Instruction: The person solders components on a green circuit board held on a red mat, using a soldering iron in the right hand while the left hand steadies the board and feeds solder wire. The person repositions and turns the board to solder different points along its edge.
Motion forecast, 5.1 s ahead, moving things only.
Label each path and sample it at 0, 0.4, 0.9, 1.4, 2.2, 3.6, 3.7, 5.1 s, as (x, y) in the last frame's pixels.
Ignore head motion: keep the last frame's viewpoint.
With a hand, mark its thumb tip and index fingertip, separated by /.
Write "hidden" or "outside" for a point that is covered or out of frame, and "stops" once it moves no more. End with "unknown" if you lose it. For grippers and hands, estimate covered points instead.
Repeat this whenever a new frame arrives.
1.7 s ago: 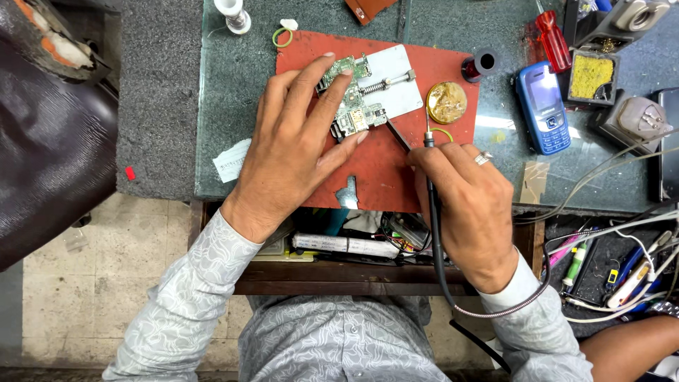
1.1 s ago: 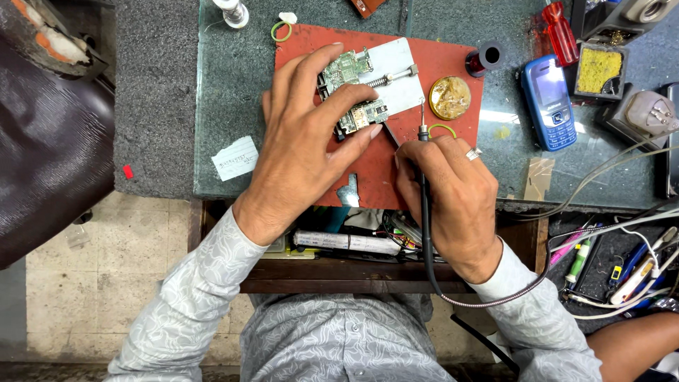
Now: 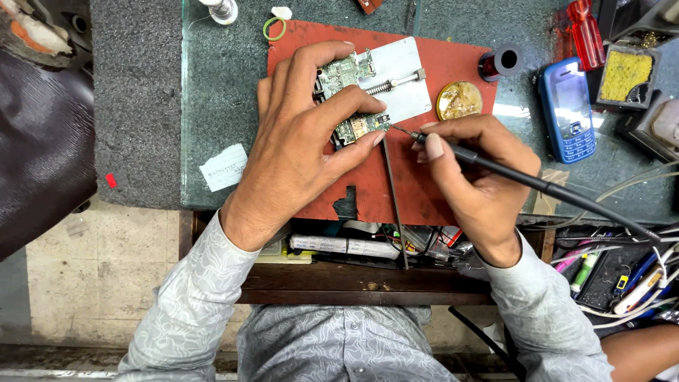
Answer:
black soldering iron: (503, 171) (493, 176) (490, 171) (487, 164) (489, 163) (486, 165) (485, 167) (531, 171)
green circuit board in metal holder: (371, 89) (371, 88) (373, 82) (376, 74) (377, 73) (378, 75) (377, 75) (373, 81)
right hand: (436, 139)/(437, 132) (423, 148)/(429, 140) (422, 145)/(427, 135) (424, 141)/(427, 127) (427, 141)/(431, 125) (423, 139)/(429, 127) (423, 140)/(429, 128) (472, 127)/(482, 119)

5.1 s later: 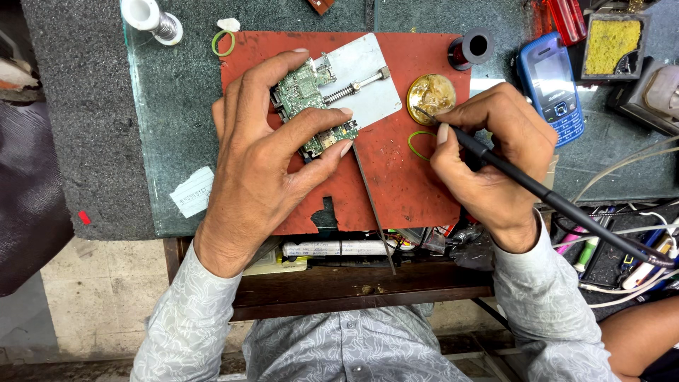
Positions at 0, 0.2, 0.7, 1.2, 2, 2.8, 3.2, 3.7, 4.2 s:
black soldering iron: (509, 170) (511, 170) (506, 176) (503, 174) (495, 181) (475, 201) (479, 198) (450, 192) (449, 183)
right hand: (445, 128)/(454, 120) (445, 128)/(456, 124) (442, 132)/(452, 128) (444, 132)/(453, 128) (442, 134)/(454, 134) (427, 140)/(441, 141) (428, 143)/(443, 139) (393, 163)/(397, 145) (395, 158)/(394, 135)

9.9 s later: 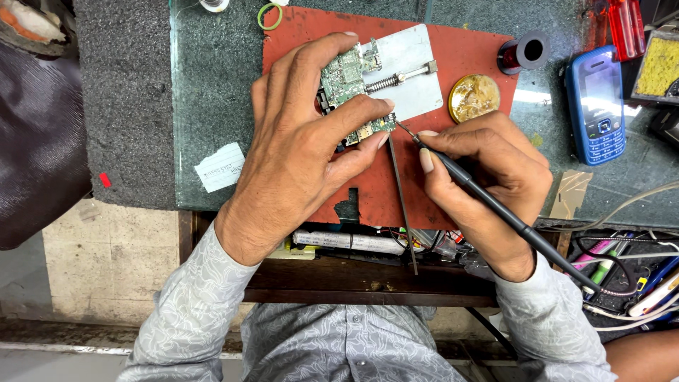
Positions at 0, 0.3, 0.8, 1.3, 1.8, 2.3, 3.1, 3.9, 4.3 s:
black soldering iron: (484, 197) (487, 197) (479, 196) (483, 197) (481, 199) (478, 194) (483, 196) (424, 246) (493, 282)
green circuit board in metal holder: (380, 83) (380, 82) (380, 82) (380, 82) (379, 83) (379, 83) (379, 84) (368, 104) (369, 113)
flat metal file: (402, 198) (402, 198) (402, 198) (402, 198) (402, 198) (402, 198) (402, 198) (390, 199) (477, 192)
left hand: (382, 144)/(379, 112) (381, 145)/(378, 115) (382, 145)/(378, 115) (382, 146)/(379, 114) (380, 146)/(379, 111) (380, 145)/(379, 114) (383, 146)/(380, 114) (372, 159)/(370, 126) (367, 162)/(343, 88)
right hand: (428, 158)/(432, 142) (428, 159)/(435, 141) (424, 158)/(429, 140) (428, 161)/(433, 140) (425, 160)/(429, 139) (421, 162)/(424, 139) (427, 160)/(432, 139) (380, 209)/(399, 196) (483, 222)/(492, 221)

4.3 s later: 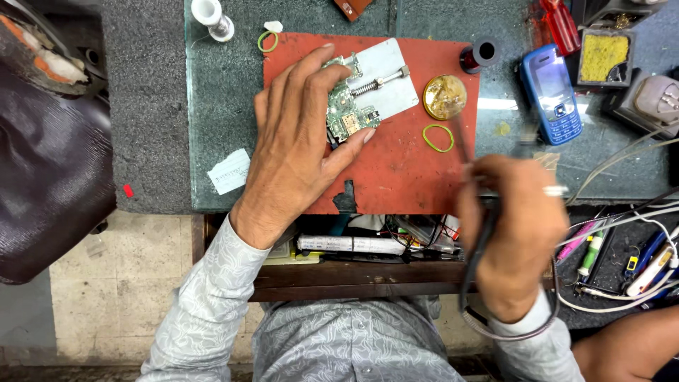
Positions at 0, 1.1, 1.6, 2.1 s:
black soldering iron: (487, 225) (473, 190) (439, 187) (426, 179)
green circuit board in metal holder: (365, 89) (370, 112) (376, 107) (365, 101)
flat metal file: (467, 161) (515, 140) stops
left hand: (367, 136)/(342, 67) (358, 155)/(348, 42) (350, 136)/(369, 61) (340, 130)/(362, 69)
right hand: (472, 175)/(479, 170) (430, 151)/(429, 130) (397, 160)/(403, 139) (385, 152)/(391, 136)

